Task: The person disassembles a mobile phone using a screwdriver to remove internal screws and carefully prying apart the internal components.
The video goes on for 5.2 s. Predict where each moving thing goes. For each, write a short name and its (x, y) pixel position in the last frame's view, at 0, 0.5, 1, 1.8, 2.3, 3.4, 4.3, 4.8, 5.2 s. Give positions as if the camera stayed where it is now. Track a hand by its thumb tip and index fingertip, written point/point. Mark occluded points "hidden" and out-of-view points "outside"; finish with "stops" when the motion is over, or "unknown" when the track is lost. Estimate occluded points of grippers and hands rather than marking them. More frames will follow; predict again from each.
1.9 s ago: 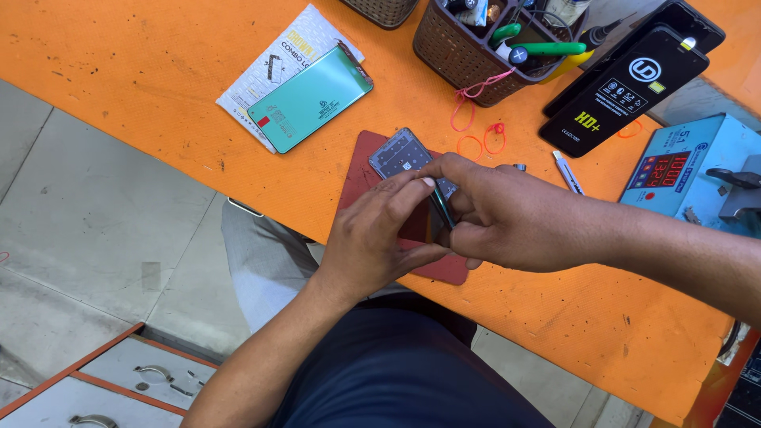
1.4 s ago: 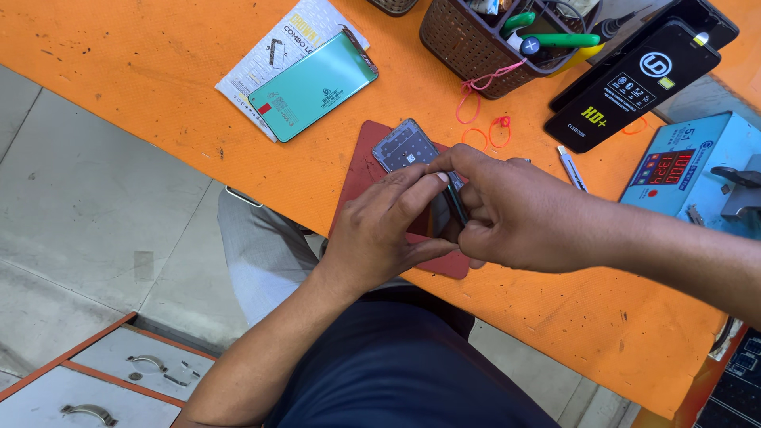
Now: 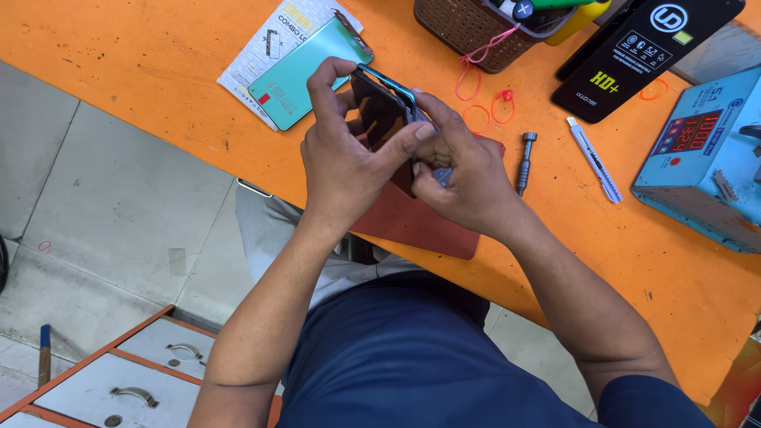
opened smartphone with teal frame: (383, 117) (357, 113) (344, 147) (462, 15) (433, 58) (365, 131) stops
pink string with ejector pin: (476, 62) (476, 62) (496, 36) (558, 18) (558, 73) (487, 96) (478, 93) stops
left hand: (430, 128)/(352, 65) (394, 126)/(318, 71) (376, 156)/(330, 110) outside (440, 47)/(444, 37) (389, 130)/(357, 118) (392, 127)/(360, 122) stops
right hand: (423, 165)/(420, 93) (415, 182)/(422, 118) (469, 56)/(483, 61) (592, 1)/(585, 17) (537, 153)/(522, 134) (436, 173)/(433, 166) (432, 164)/(429, 158) (430, 166)/(427, 160) (429, 162)/(431, 165)

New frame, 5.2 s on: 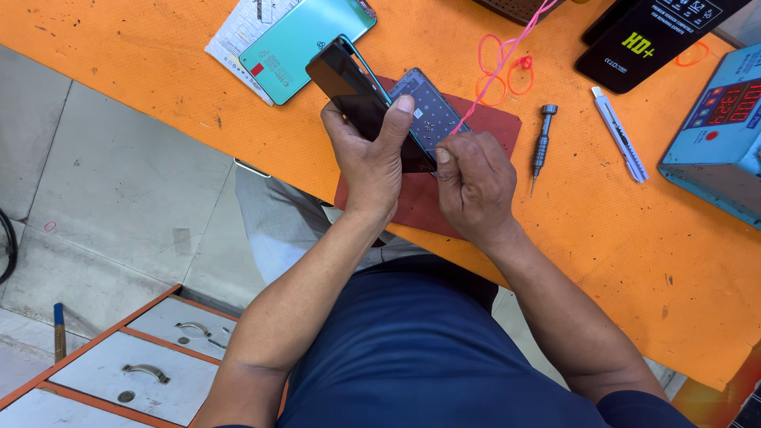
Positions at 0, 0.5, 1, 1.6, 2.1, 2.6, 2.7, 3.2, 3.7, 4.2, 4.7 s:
opened smartphone with teal frame: (367, 105) (369, 103) (382, 99) (405, 94) (384, 85) (354, 121) (351, 131) (366, 125) (378, 118) (374, 109) (378, 112)
pink string with ejector pin: (499, 65) (501, 64) (515, 65) (502, 31) stops
left hand: (406, 101)/(366, 96) (415, 101)/(367, 95) (429, 101)/(373, 89) (453, 106)/(381, 73) (428, 98)/(357, 51) (389, 140)/(336, 87) (388, 147)/(335, 93) (410, 155)/(347, 89) (414, 150)/(364, 89) (400, 125)/(364, 82) (408, 131)/(371, 84)
right hand: (442, 144)/(445, 148) (440, 146)/(443, 145) (461, 142)/(462, 141) (443, 161)/(445, 159) (461, 162)/(462, 144) (446, 191)/(460, 159) (447, 185)/(456, 160) (420, 179)/(401, 146) (422, 176)/(415, 114) (431, 182)/(409, 117) (429, 184)/(412, 115)

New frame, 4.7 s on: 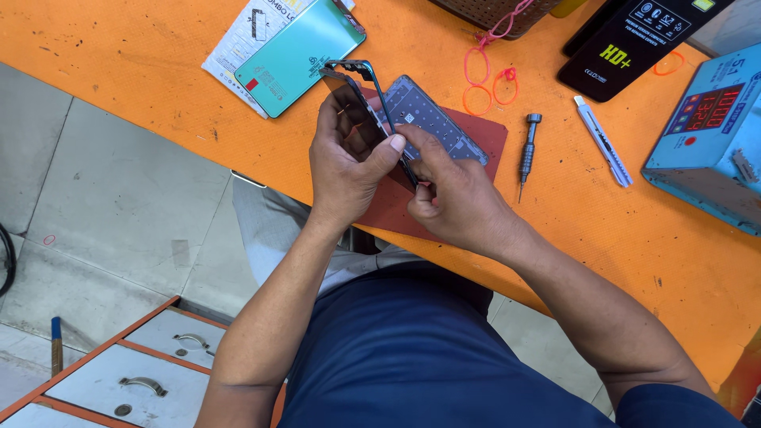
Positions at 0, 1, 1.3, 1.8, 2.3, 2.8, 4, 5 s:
opened smartphone with teal frame: (370, 120) (369, 122) (368, 119) (359, 114) (368, 112) (369, 108) (383, 112) (394, 114)
left hand: (399, 138)/(362, 94) (395, 137)/(364, 92) (385, 130)/(357, 84) (348, 102)/(359, 94) (343, 92)/(374, 90) (338, 89)/(375, 85) (332, 97)/(424, 74) (343, 100)/(434, 84)
right hand: (421, 189)/(402, 123) (413, 198)/(397, 129) (415, 194)/(400, 119) (426, 175)/(410, 125) (428, 167)/(429, 112) (432, 159)/(450, 102) (426, 194)/(435, 169) (428, 197)/(439, 179)

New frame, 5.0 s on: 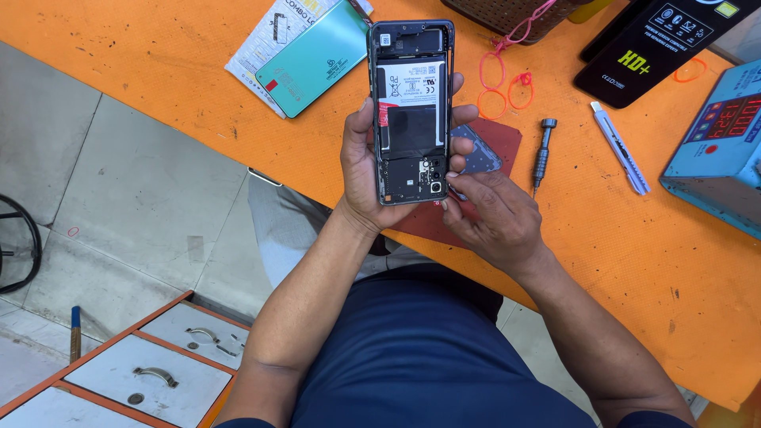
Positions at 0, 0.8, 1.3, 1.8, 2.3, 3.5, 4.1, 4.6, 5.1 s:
opened smartphone with teal frame: (411, 113) (419, 117) (424, 122) (437, 169) (420, 159) (436, 161) (443, 166) (378, 128) (392, 143)
left hand: (362, 98)/(451, 84) (374, 99)/(454, 88) (390, 102)/(445, 115) (447, 210)/(398, 118) (443, 198)/(397, 118) (456, 184)/(428, 128) (453, 185)/(430, 126) (306, 79)/(413, 39) (315, 94)/(429, 62)
right hand: (442, 197)/(454, 179) (422, 219)/(427, 167) (410, 213)/(417, 157) (441, 176)/(425, 139) (464, 163)/(451, 150) (474, 181)/(474, 149) (484, 198)/(478, 172) (419, 220)/(421, 186) (407, 231)/(393, 205)

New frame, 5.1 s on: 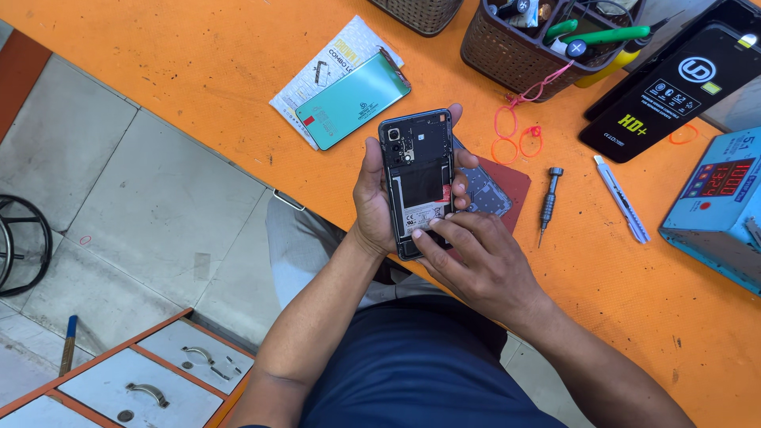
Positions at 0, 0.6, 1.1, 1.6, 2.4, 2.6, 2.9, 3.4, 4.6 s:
opened smartphone with teal frame: (419, 182) (417, 182) (418, 178) (422, 166) (435, 165) (435, 166) (435, 165) (431, 162) (439, 169)
left hand: (359, 137)/(454, 117) (368, 154)/(428, 107) (414, 198)/(418, 100) (454, 192)/(400, 91) (469, 195)/(410, 97) (468, 195)/(411, 97) (470, 199)/(414, 98) (464, 205)/(406, 103) (460, 203)/(421, 121)
right hand: (426, 261)/(416, 236) (435, 258)/(425, 243) (441, 248)/(446, 237) (456, 181)/(454, 151) (459, 176)/(447, 110) (458, 167)/(446, 113) (460, 160)/(446, 115) (466, 174)/(447, 139) (479, 176)/(452, 126)

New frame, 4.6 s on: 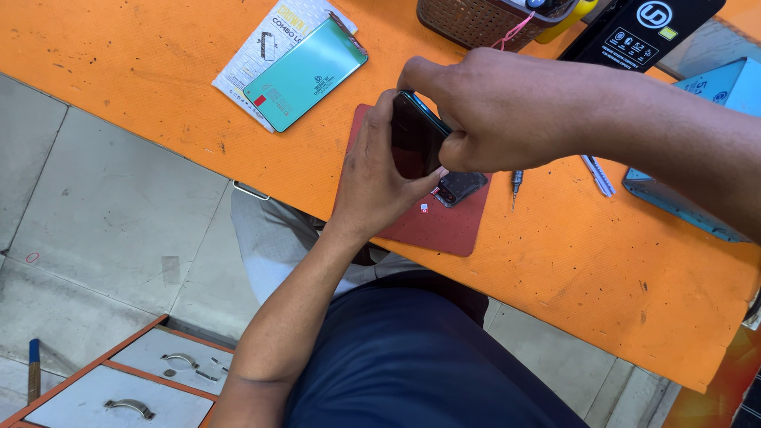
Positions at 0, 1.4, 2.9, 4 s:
opened smartphone with teal frame: (417, 140) (375, 194) (400, 210) (403, 201)
left hand: (441, 174)/(394, 88) (341, 199)/(407, 130) (351, 204)/(439, 163) (365, 193)/(429, 159)
right hand: (460, 144)/(428, 92) (452, 212)/(456, 186) (439, 200)/(433, 180) (424, 266)/(430, 229)

